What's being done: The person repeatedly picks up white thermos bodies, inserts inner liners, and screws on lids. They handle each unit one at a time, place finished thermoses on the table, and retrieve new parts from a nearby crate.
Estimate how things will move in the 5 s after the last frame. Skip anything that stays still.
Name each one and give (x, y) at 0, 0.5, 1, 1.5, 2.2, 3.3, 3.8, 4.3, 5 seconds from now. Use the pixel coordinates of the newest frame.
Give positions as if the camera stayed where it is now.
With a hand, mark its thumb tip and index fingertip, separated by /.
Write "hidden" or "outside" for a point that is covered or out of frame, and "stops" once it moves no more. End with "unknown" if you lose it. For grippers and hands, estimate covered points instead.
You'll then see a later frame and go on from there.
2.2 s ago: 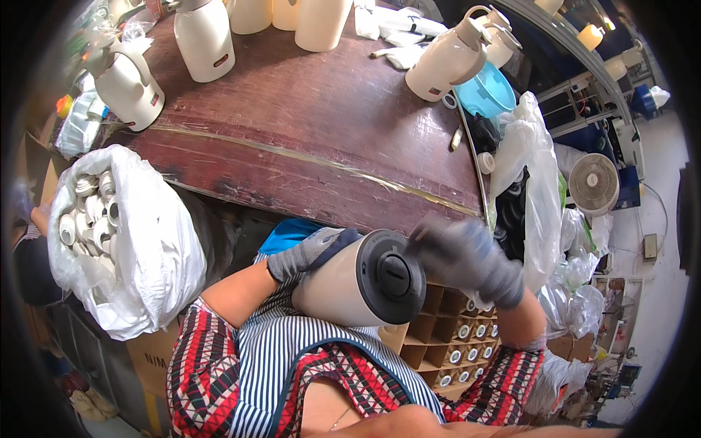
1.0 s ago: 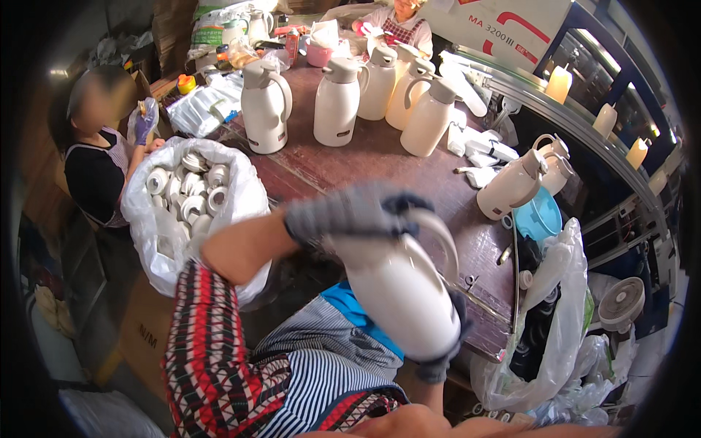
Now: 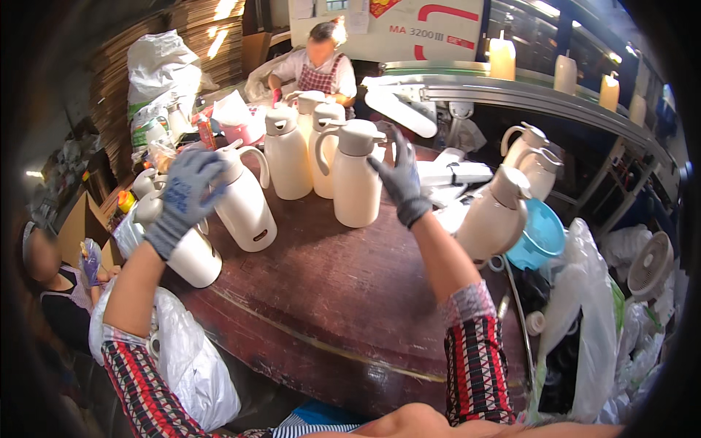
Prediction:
white thermos jug: (357, 178) (332, 225) (343, 411) (334, 390) outside (359, 427) outside stops
silver glass liner: hidden hidden hidden outside outside (444, 437) hidden hidden hidden
left hand: (230, 195)/(228, 164) (266, 181)/(287, 183) (290, 374)/(308, 351) (287, 343)/(296, 323) outside (296, 390)/(292, 367) (333, 424)/(317, 383) (331, 419)/(315, 379) (329, 423)/(322, 388)
right hand: (372, 160)/(400, 132) (329, 306)/(327, 284) outside outside unknown

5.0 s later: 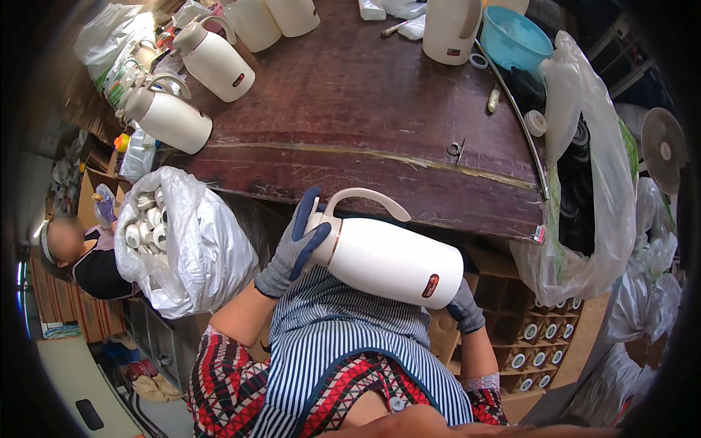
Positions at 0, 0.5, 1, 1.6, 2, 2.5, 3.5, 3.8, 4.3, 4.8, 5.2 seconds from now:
white thermos jug: (389, 262) (383, 268) (371, 285) (347, 289) (322, 308) (280, 267) (269, 262) (338, 249) (355, 244) (274, 252) (268, 252)
silver glass liner: hidden hidden hidden (408, 309) (340, 326) (300, 298) (256, 262) (338, 250) (394, 239) hidden hidden
black round thermos base cap: hidden hidden hidden hidden hidden hidden (514, 194) (479, 181) (464, 178) (318, 249) (347, 249)
left hand: (325, 230)/(314, 193) (317, 232)/(308, 201) (314, 239)/(320, 229) (299, 223)/(309, 224) (286, 225)/(304, 222) (308, 213)/(321, 213) (290, 216)/(301, 217) (300, 211)/(313, 211) (301, 222)/(308, 228) (290, 216)/(297, 217) (280, 209)/(284, 209)
right hand: (428, 289)/(429, 264) (426, 290)/(429, 267) (417, 308)/(423, 277) (395, 331)/(406, 280) (348, 351)/(327, 306) (312, 307)/(312, 257) (540, 190)/(546, 175) (468, 193)/(492, 159) (440, 192)/(474, 156) (325, 320)/(319, 213) (349, 329)/(343, 221)

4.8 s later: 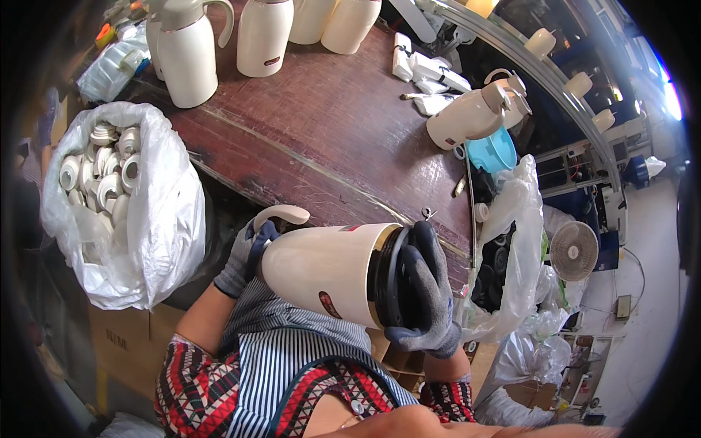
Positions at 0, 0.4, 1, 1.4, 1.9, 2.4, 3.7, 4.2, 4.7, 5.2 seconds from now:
white thermos jug: (326, 270) (334, 270) (347, 269) (354, 268) (350, 311) (362, 274) (351, 261) (352, 251) (361, 260) (362, 263)
black round thermos base cap: (394, 278) (409, 281) (428, 279) (438, 283) (407, 315) (389, 250) (382, 246) (382, 240) (378, 248) (384, 248)
small metal T-shaped key: (428, 214) (428, 214) (428, 214) (428, 214) (428, 214) (428, 214) (428, 214) (428, 214) (420, 214) (414, 215)
left hand: (271, 225)/(277, 227) (272, 215)/(274, 217) (274, 226)/(270, 227) (267, 221)/(266, 216) (315, 279)/(316, 264) (370, 245)/(387, 231) (374, 230)/(388, 228) (373, 224)/(387, 215) (387, 213)/(399, 228) (385, 218)/(395, 219)
right hand: (384, 335)/(405, 251) (394, 343)/(412, 260) (429, 309)/(417, 256) (427, 295)/(432, 251) (431, 361)/(410, 311) (428, 302)/(399, 266) (390, 317)/(360, 286) (391, 304)/(359, 264) (409, 217)/(416, 205) (417, 220)/(424, 213)

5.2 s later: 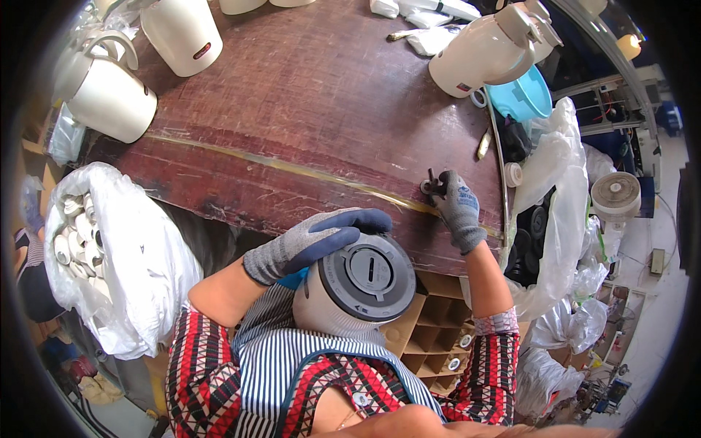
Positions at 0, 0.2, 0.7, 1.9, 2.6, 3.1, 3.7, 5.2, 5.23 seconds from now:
white thermos jug: (340, 298) (341, 297) (333, 296) (334, 307) (332, 305) (334, 306) (338, 300) (340, 276) (342, 274)
black round thermos base cap: (368, 274) (371, 275) (373, 278) (384, 292) (381, 288) (380, 291) (374, 282) (364, 269) (365, 268)
small metal T-shaped key: (429, 184) (429, 188) (390, 270) (385, 277) (397, 264) (382, 274) (442, 180) (440, 168) (440, 168)
left hand: (362, 238)/(387, 223) (363, 238)/(388, 221) (364, 240)/(388, 220) (382, 255)/(401, 225) (373, 252)/(398, 225) (377, 255)/(399, 228) (362, 243)/(389, 225) (390, 259)/(413, 258) (396, 256)/(416, 260)
right hand: (432, 192)/(440, 182) (433, 195)/(440, 182) (402, 274)/(383, 264) (407, 290)/(390, 280) (397, 276)/(403, 278) (405, 294)/(391, 283) (437, 182)/(442, 176) (321, 368)/(265, 330) (299, 365)/(244, 320)

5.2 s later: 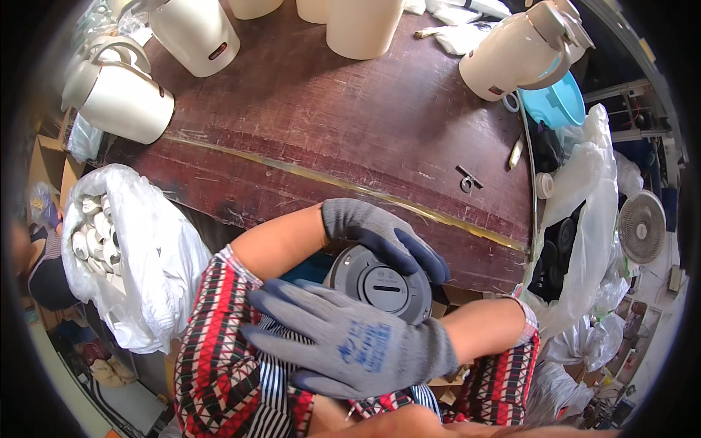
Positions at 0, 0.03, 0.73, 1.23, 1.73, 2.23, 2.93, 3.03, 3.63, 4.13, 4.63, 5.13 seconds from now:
white thermos jug: (356, 293) (357, 292) (348, 298) (363, 302) (355, 301) (355, 314) (355, 313) (365, 306) (392, 319) (394, 320) (208, 290) (146, 96)
black round thermos base cap: (381, 288) (382, 288) (387, 289) (390, 295) (389, 288) (395, 326) (391, 328) (411, 297) (453, 336) hidden hidden hidden
small metal T-shaped key: (468, 180) (468, 180) (468, 180) (468, 180) (470, 185) (410, 317) (398, 338) (433, 335) hidden hidden (443, 222) (417, 229)
left hand: (410, 278)/(434, 277) (416, 275)/(437, 279) (408, 254)/(432, 245) (404, 283)/(428, 280) (369, 230)/(394, 254) (387, 263)/(406, 273) (378, 257)/(398, 271) (380, 261)/(400, 264) (359, 293)/(355, 259) (352, 310)/(359, 302) (197, 143)/(231, 68) (161, 40)/(177, 13)
right hand: (325, 383)/(274, 342) (304, 379)/(253, 331) (363, 399)/(309, 366) (329, 384)/(282, 351) (469, 188)/(475, 181) (437, 344)/(405, 343) (414, 364)/(397, 355) (440, 349)/(442, 339) (474, 334)/(472, 326) (416, 323)/(432, 314) (432, 217)/(426, 209) (426, 231)/(424, 227)

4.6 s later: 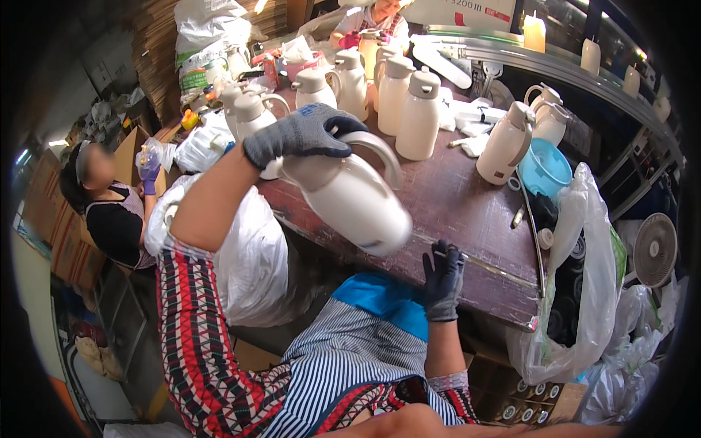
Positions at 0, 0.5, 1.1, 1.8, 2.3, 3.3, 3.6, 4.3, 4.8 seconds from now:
white thermos jug: (348, 197) (283, 141) (293, 144) stops
white thermos jug: (418, 118) (418, 118) (438, 131) (356, 292) (399, 321) (399, 321) (377, 333) (381, 342) (382, 347)
silver glass liner: (508, 410) (508, 410) (508, 410) (488, 431) (523, 434) (488, 357) (453, 381) hidden hidden
small metal T-shaped key: (462, 256) (445, 261) (469, 254) (495, 246) stops
left hand: (349, 154)/(363, 134) (287, 113)/(300, 99) (445, 99)/(448, 82) (324, 268)/(332, 249) (446, 321)/(477, 285) (417, 270)/(430, 234) (359, 280)/(365, 266) (351, 293)/(356, 279) (357, 294)/(361, 283)
right hand: (454, 252)/(450, 248) (451, 262)/(449, 260) (473, 254)/(485, 242) (478, 428)/(498, 429) outside/(547, 426) (470, 383)/(494, 381) (477, 406)/(482, 386) (428, 374)/(442, 336) (423, 366)/(428, 346)

